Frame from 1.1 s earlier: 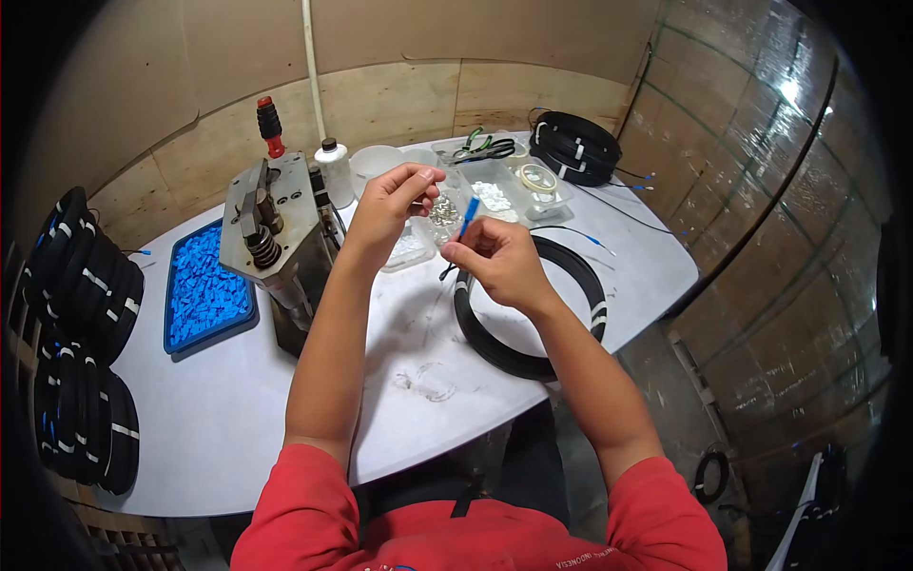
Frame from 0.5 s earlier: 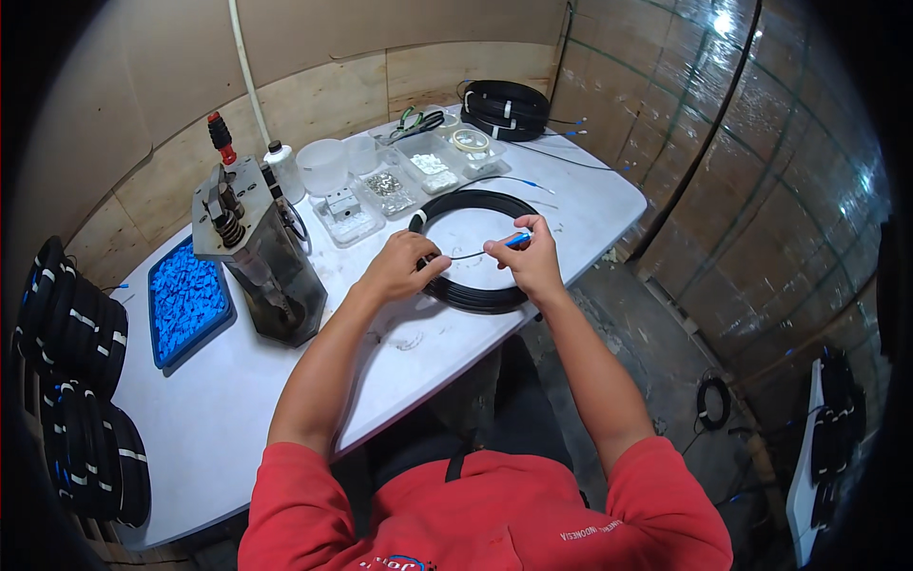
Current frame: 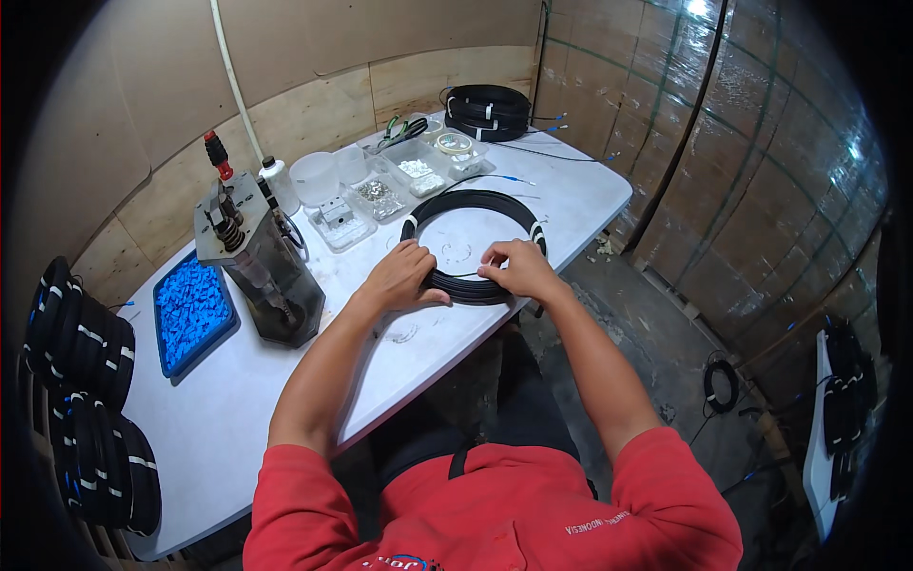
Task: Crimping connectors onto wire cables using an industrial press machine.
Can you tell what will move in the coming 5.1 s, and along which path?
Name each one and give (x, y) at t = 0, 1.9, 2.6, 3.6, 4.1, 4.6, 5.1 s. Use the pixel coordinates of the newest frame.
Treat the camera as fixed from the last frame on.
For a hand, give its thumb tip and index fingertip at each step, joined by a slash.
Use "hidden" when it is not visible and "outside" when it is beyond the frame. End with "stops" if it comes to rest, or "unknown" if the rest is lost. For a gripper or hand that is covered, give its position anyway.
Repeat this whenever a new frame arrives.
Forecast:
coiled black cable with blue connectors: (474, 246) (479, 184) (480, 188) (483, 199) (483, 180) (486, 175) (495, 155)
left hand: (448, 304)/(426, 272) (453, 130)/(443, 151) (467, 150)/(444, 159) (400, 133)/(417, 175) (398, 136)/(414, 156) (413, 118)/(396, 118) (456, 115)/(459, 128)
right hand: (481, 270)/(484, 266) (558, 153)/(558, 152) (537, 144)/(551, 130) (537, 154)/(542, 167) (548, 147)/(552, 161) (550, 154)/(551, 158) (544, 155)/(554, 149)

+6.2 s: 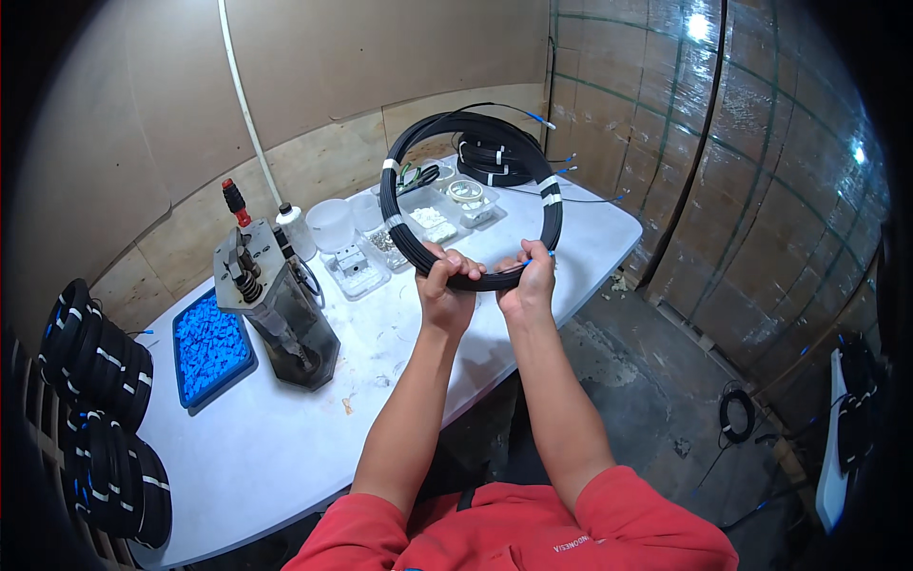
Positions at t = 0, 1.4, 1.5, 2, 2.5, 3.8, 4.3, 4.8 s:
coiled black cable with blue connectors: (471, 201) (480, 246) (477, 247) (464, 225) (486, 210) (474, 245) (490, 294) (496, 298)
left hand: (451, 260)/(440, 254) (416, 239)/(406, 242) (413, 242)/(403, 245) (404, 223)/(391, 233) (425, 197)/(384, 173) (415, 243)/(413, 255) (429, 291)/(424, 326) (390, 308)/(384, 308)
right hand: (521, 241)/(535, 241) (536, 219)/(543, 193) (530, 215)/(540, 192) (483, 289)/(500, 241) (545, 246)/(549, 239) (539, 243)/(544, 237) (545, 279)/(543, 273) (540, 274)/(536, 264)

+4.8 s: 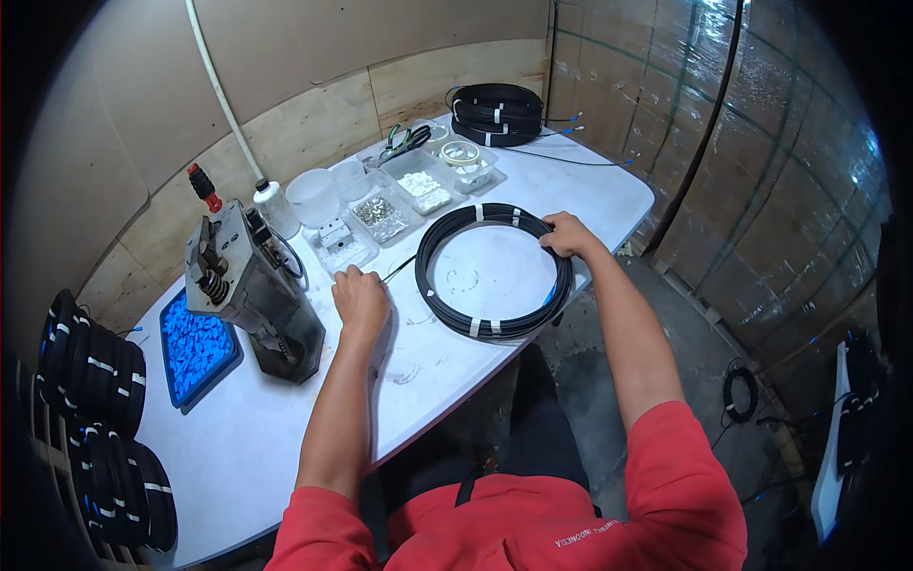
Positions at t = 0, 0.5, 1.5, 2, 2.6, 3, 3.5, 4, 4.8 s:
coiled black cable with blue connectors: (494, 271) (495, 274) (490, 270) (483, 270) (479, 280) (466, 287) (439, 292) (427, 294) (432, 291)
left hand: (379, 286)/(372, 286) (358, 301)/(359, 300) (364, 307)/(359, 305) (358, 309)/(352, 308) (353, 331)/(350, 328) (316, 370)/(310, 359) (295, 373)/(293, 368) (282, 367)/(281, 363) (285, 365)/(283, 361)
right hand: (542, 244)/(537, 232) (533, 233)/(523, 221) (440, 232)/(437, 219) (522, 227)/(521, 223) (379, 321)/(372, 315) (364, 329)/(363, 327) (340, 349)/(337, 345) (321, 347)/(325, 339) (323, 344)/(312, 337)

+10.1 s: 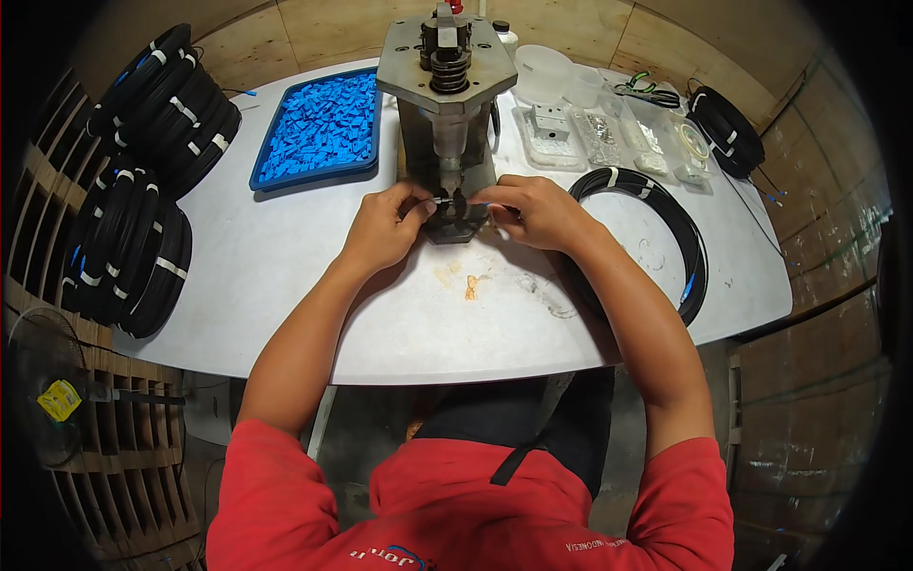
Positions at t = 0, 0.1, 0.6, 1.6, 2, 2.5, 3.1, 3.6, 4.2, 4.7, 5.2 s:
right hand: (498, 218)/(473, 202) (497, 217)/(474, 202) (498, 215)/(474, 202) (490, 217)/(481, 199) (494, 218)/(493, 206) stops

